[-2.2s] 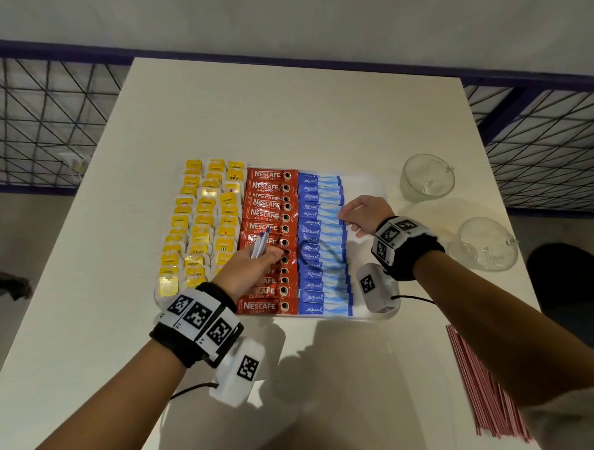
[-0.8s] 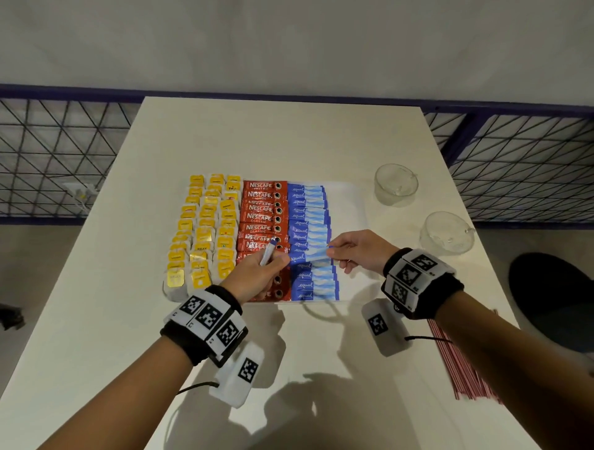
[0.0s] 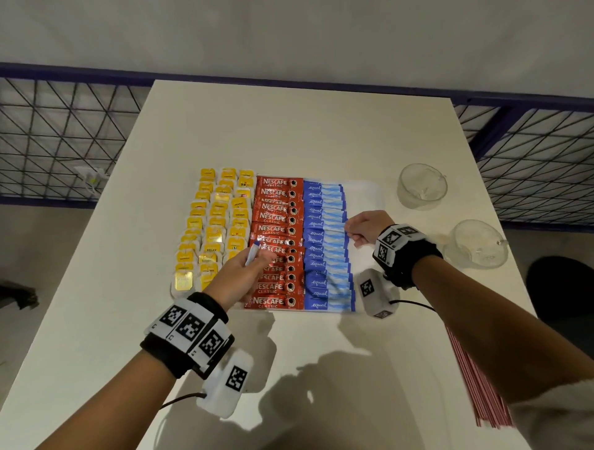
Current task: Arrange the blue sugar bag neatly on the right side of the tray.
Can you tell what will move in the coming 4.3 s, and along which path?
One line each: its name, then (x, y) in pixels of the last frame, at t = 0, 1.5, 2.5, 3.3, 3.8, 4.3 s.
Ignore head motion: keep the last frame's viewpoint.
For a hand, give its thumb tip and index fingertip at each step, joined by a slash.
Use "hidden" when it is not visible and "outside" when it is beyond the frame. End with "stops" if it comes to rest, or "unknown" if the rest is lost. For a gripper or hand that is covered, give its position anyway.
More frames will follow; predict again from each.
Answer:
blue sugar sachet: (252, 254) (316, 282) (323, 259) (307, 260) (327, 233) (327, 232)
left hand: (273, 250)/(275, 260) (295, 280)/(306, 273) (317, 272)/(313, 270) (295, 263)/(301, 249) (264, 270)/(269, 264) (266, 275)/(273, 269)
right hand: (345, 230)/(347, 231) (334, 276)/(332, 267) (339, 250)/(330, 238) (330, 261)/(331, 253) (346, 235)/(345, 233) (348, 229)/(355, 229)

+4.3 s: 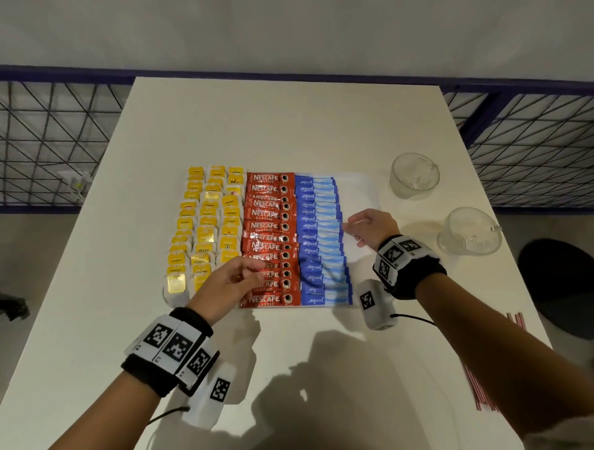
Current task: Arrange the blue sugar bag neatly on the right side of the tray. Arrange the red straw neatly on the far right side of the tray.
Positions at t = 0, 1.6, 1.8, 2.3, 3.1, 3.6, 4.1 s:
bundle of red straws: hidden (485, 327) (500, 322) (406, 341) (382, 337) (391, 271) (362, 207)
left hand: (261, 273)/(267, 267) (413, 354)/(430, 360) (431, 346)/(435, 342) (449, 356)/(447, 337) (426, 353)/(419, 353) (417, 235)/(415, 262) (367, 212)/(360, 222)
right hand: (342, 223)/(349, 222) (482, 346)/(485, 351) (489, 336)/(488, 334) unknown

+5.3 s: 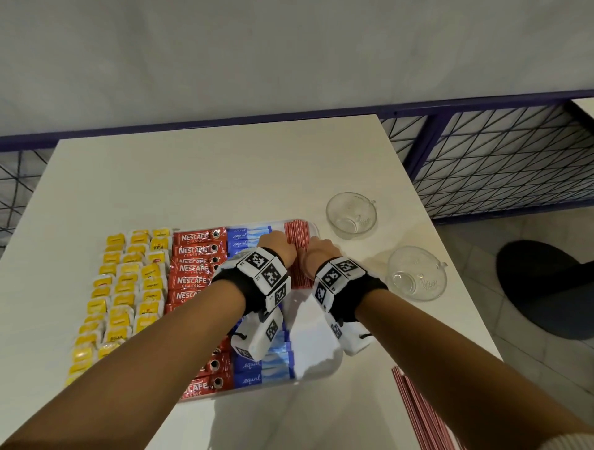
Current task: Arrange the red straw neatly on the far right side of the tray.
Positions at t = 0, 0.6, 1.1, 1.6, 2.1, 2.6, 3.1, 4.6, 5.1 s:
bundle of red straws: (420, 415) (420, 415) (420, 415) (400, 385) (366, 375) (361, 361) (310, 367) (305, 324) (306, 309)
left hand: (288, 243)/(284, 250) (288, 247)/(284, 252) (327, 332)/(324, 319) (362, 376)/(370, 371) (336, 406)/(354, 412) outside/(360, 444) (345, 412)/(358, 418) (334, 312)/(337, 333) (298, 295)/(284, 265)
right hand: (302, 247)/(308, 252) (309, 246)/(314, 248) (388, 319)/(392, 318) (406, 429)/(423, 407) (391, 419)/(391, 395) (382, 414)/(380, 399) (313, 413)/(304, 432) (300, 372)/(308, 376) (297, 342)/(314, 355)

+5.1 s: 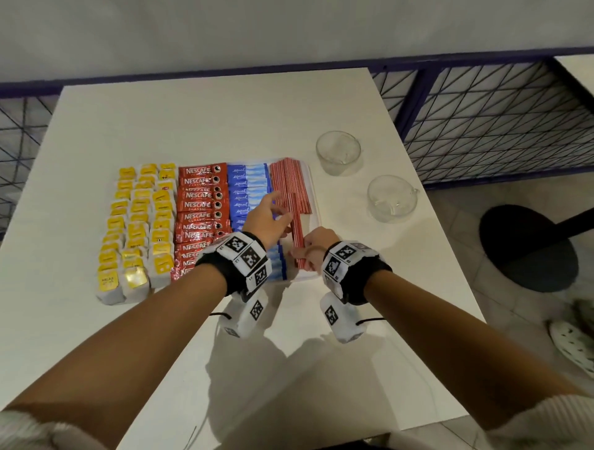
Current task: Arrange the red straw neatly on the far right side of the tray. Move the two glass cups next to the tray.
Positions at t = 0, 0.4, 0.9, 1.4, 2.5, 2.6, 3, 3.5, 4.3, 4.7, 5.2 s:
bundle of red straws: (298, 232) (299, 242) (302, 246) (301, 244) (300, 245) (300, 244) (252, 179) stops
left hand: (290, 211)/(278, 189) (290, 215)/(292, 199) (298, 223)/(291, 203) (289, 231)/(286, 205) (292, 229)/(287, 220) (286, 228)/(286, 222) (237, 308)/(239, 313) unknown
right hand: (289, 252)/(303, 257) (297, 261)/(308, 255) (302, 235)/(312, 238) (313, 230)/(315, 238) (306, 232)/(314, 228) (305, 233)/(313, 229) (252, 275)/(248, 270) unknown

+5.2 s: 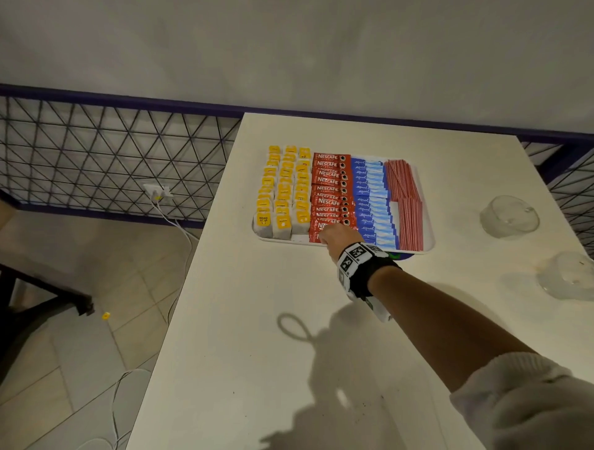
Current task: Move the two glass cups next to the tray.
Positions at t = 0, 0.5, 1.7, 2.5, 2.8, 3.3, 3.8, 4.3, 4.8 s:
clear glass cup: (510, 217) (510, 217) (510, 217) (516, 216) (497, 196) (464, 160) (467, 159) (462, 163) (469, 164)
clear glass cup: (568, 276) (568, 276) (568, 276) (548, 264) (539, 251) (486, 218) (468, 199) stops

